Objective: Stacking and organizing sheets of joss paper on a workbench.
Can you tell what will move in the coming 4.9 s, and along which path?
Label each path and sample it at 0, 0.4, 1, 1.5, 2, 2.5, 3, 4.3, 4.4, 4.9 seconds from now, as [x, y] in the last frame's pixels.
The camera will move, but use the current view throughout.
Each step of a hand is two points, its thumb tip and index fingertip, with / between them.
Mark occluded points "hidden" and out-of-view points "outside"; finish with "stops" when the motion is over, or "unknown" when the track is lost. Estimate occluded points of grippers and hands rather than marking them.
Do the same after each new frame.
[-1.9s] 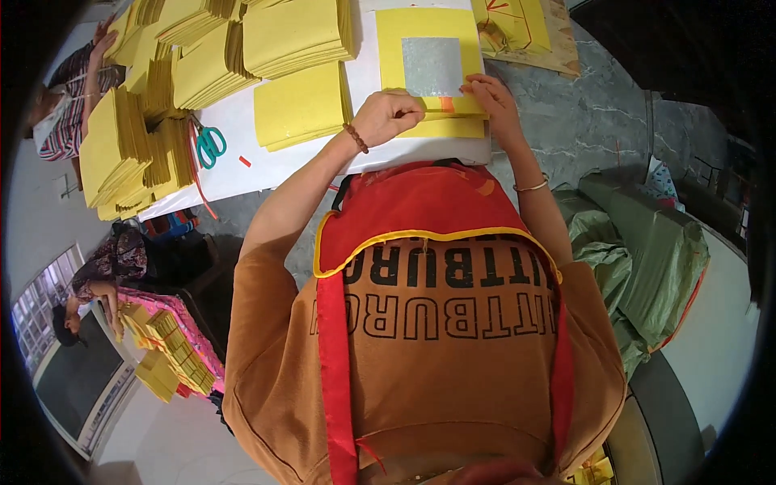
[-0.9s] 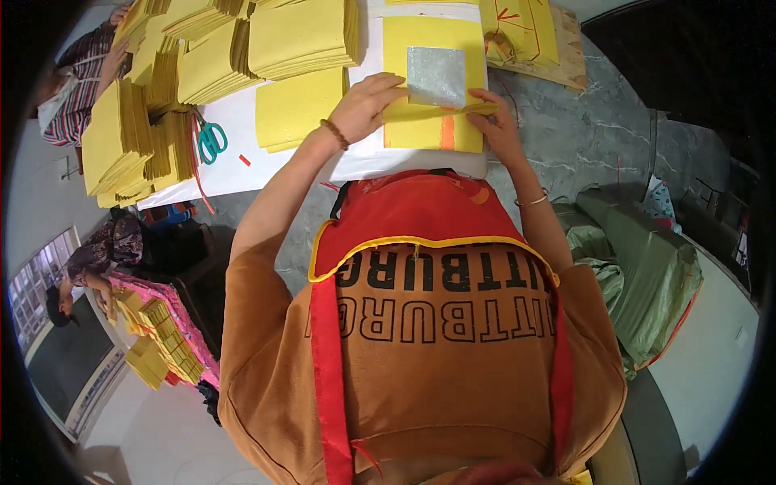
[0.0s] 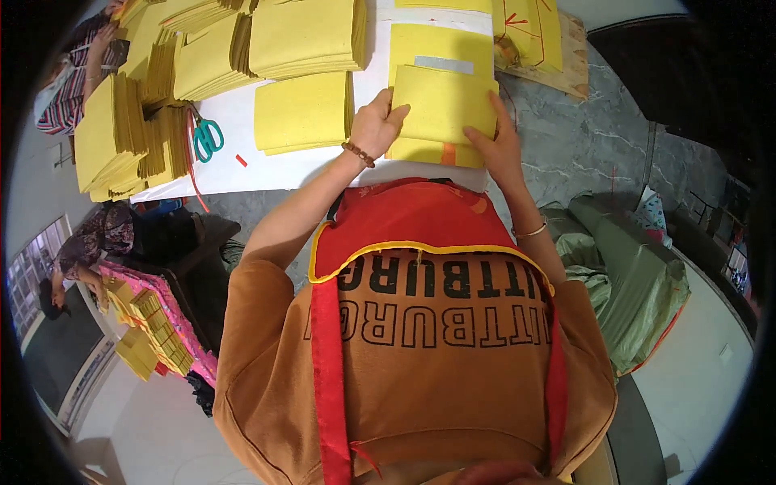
yellow joss paper sheets with silver foil: [444, 104] [443, 102] [442, 102] [440, 104] [440, 114] [299, 111] stops
left hand: [404, 109]/[396, 110] [405, 102]/[394, 95] [456, 133]/[462, 95] [449, 142]/[458, 103] [439, 136]/[454, 109] [298, 127]/[311, 98] [327, 138]/[321, 106] [421, 141]/[419, 139] [420, 139]/[419, 137] [422, 137]/[424, 113]
right hand: [469, 127]/[484, 97] [468, 122]/[483, 94] [467, 118]/[483, 93] [446, 159]/[461, 124] [526, 109]/[508, 99] [498, 110]/[492, 100] [482, 111]/[483, 100] [470, 112]/[464, 103] [473, 112]/[465, 103] [470, 133]/[468, 111]

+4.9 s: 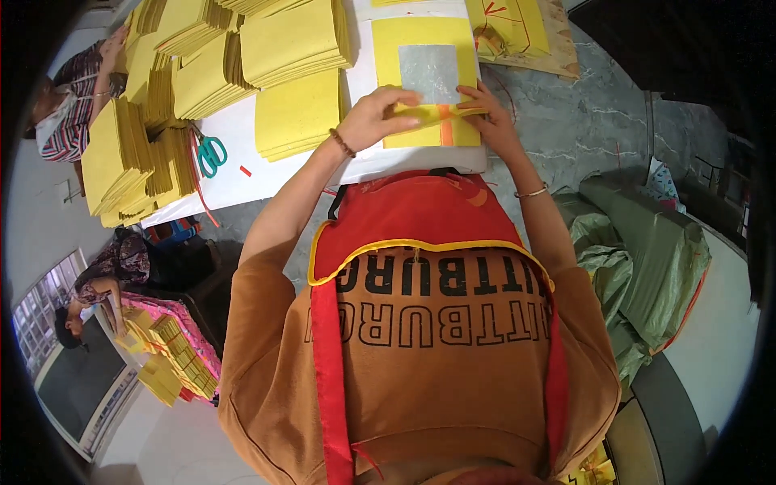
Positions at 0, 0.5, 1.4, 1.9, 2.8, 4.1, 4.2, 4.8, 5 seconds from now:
yellow joss paper sheets with silver foil: [428, 73] [435, 102] [427, 89] [423, 89] [422, 91] [301, 111] [295, 110] stops
left hand: [416, 123]/[415, 102] [398, 115]/[401, 105] [389, 93]/[377, 94] [445, 110]/[440, 76] [427, 118]/[433, 89] [298, 124]/[295, 90] [294, 117]/[291, 86] [423, 145]/[424, 133] [421, 129]/[420, 127]
right hand: [464, 117]/[458, 95] [476, 113]/[471, 90] [455, 100]/[458, 83] [454, 99]/[458, 82] [449, 108]/[454, 84] [466, 104]/[463, 92] [465, 105]/[462, 92] [462, 102]/[457, 96] [476, 90]/[461, 94]

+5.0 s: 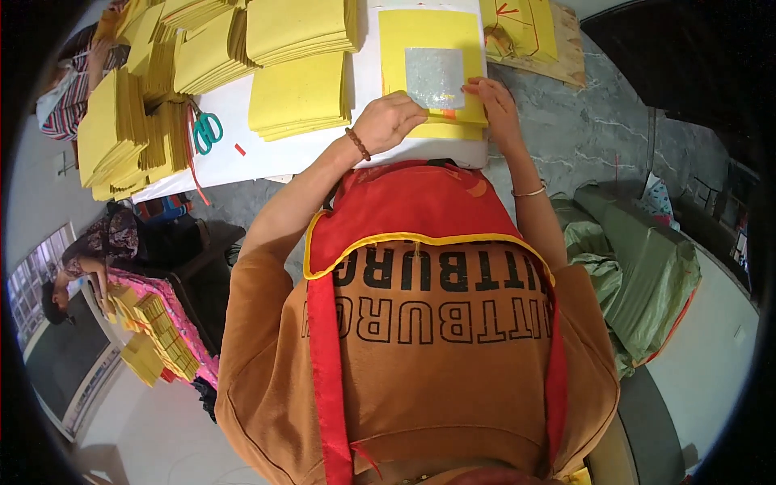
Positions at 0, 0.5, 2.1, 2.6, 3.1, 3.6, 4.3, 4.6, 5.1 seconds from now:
yellow joss paper sheets with silver foil: [433, 73] [432, 71] [442, 105] [434, 98] [432, 97] [431, 100] [436, 96] [379, 86] [302, 90]
left hand: [422, 120]/[421, 117] [417, 113]/[417, 113] [396, 123]/[398, 116] [392, 109]/[378, 86] [398, 109]/[382, 72] [449, 126]/[451, 91] [449, 125]/[453, 93] [355, 110]/[369, 76] [308, 121]/[317, 85]
right hand: [481, 86]/[465, 90] [491, 88]/[468, 92] [474, 128]/[468, 119] [466, 110]/[476, 85] [465, 107]/[476, 84] [465, 119]/[483, 90] [513, 103]/[491, 91] [528, 97]/[503, 87] [501, 96]/[487, 90]

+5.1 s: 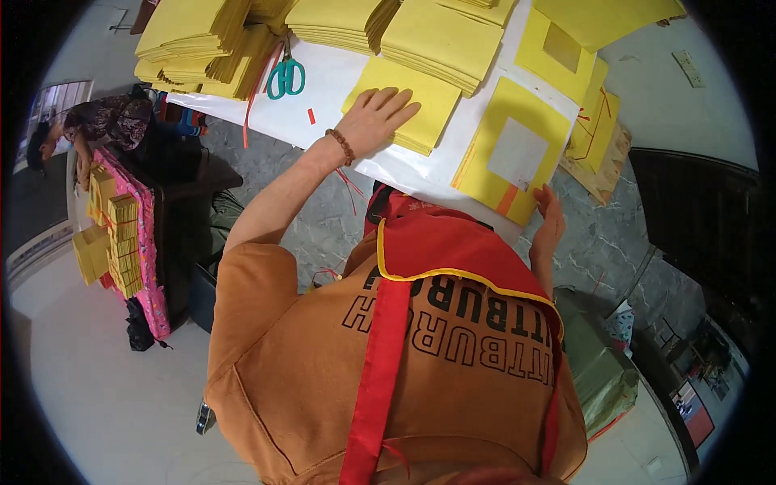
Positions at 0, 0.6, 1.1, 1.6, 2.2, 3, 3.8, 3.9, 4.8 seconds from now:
yellow joss paper sheets with silver foil: [514, 150] [514, 150] [514, 150] [519, 149] [519, 148] [522, 145] [509, 176] [507, 173] [508, 167]
left hand: [389, 128]/[418, 104] [391, 130]/[423, 101] [467, 198]/[488, 184] [485, 181]/[482, 177] [486, 172]/[482, 170] [474, 181]/[493, 146] [475, 169]/[470, 160] [473, 165]/[467, 157] [476, 159]/[470, 131]
right hand: [555, 199]/[544, 186] [525, 191]/[528, 179] [521, 189]/[526, 176] [537, 186]/[529, 179] [538, 183]/[530, 176] [521, 192]/[525, 187] [526, 202]/[531, 187] [528, 198]/[543, 183] [523, 192]/[534, 176]

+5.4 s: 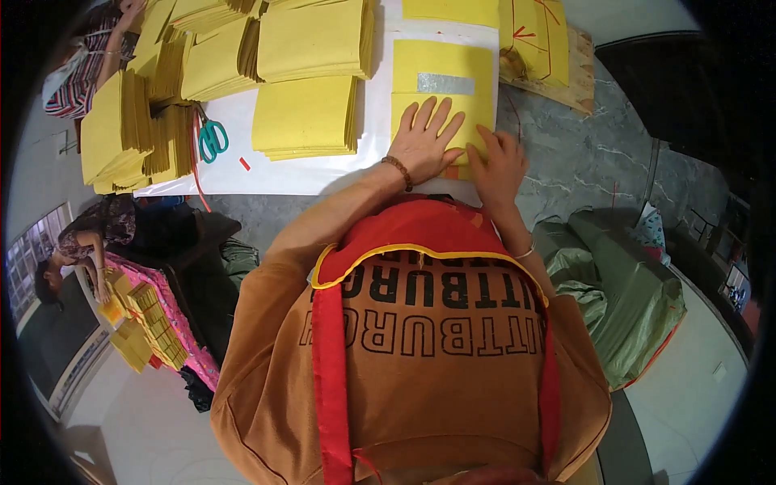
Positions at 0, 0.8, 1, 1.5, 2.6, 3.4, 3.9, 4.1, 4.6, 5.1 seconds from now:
yellow joss paper sheets with silver foil: [440, 129] [446, 126] [437, 145] [299, 114] stops
yellow joss paper sheets with silver foil: hidden hidden hidden [439, 104] [439, 104] [442, 96] [441, 96] [443, 98] [451, 132] [451, 131]
left hand: [458, 150]/[462, 114] [455, 152]/[461, 120] [434, 158]/[458, 133] [295, 124]/[313, 97] [399, 158]/[407, 141] [424, 143]/[421, 140] [421, 137]/[420, 138] [425, 163]/[425, 114] [399, 136]/[413, 121] [406, 141]/[404, 137]
right hand: [469, 150]/[479, 129] [522, 129]/[503, 111] [545, 128]/[522, 107] [519, 127]/[498, 115] [471, 142]/[473, 128] [494, 130]/[474, 131] [482, 141]/[476, 130] [473, 144]/[475, 130] [483, 159]/[486, 148] [479, 151]/[477, 141]

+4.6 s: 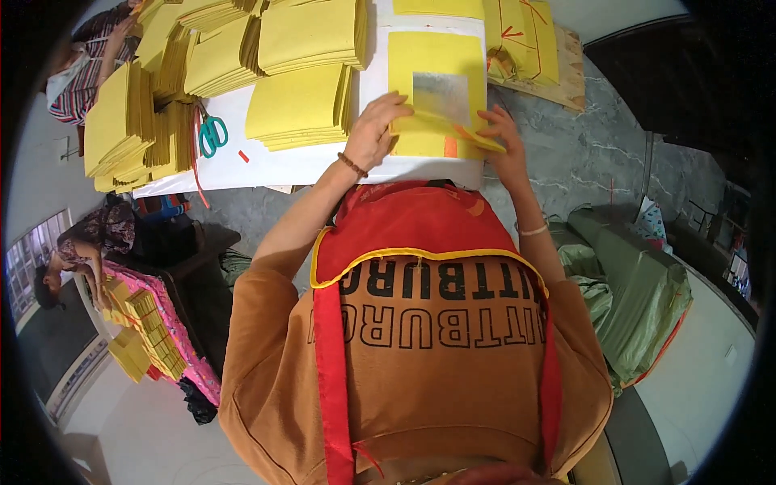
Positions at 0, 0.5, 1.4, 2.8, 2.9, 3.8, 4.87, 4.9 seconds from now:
yellow joss paper sheets with silver foil: [445, 119] [444, 118] [436, 108] [440, 111] [439, 112] [300, 103] [294, 98] [294, 98]
left hand: [394, 124]/[407, 109] [401, 128]/[399, 126] [405, 110]/[398, 96] [446, 141]/[455, 113] [451, 137]/[458, 110] [299, 127]/[315, 95] [430, 148]/[431, 135] [431, 144]/[429, 136]
right hand: [478, 145]/[480, 132] [473, 137]/[471, 128] [471, 123]/[483, 105] [474, 139]/[471, 122] [504, 124]/[487, 115] [497, 118]/[483, 111] [476, 118]/[472, 110] [476, 117]/[472, 110]

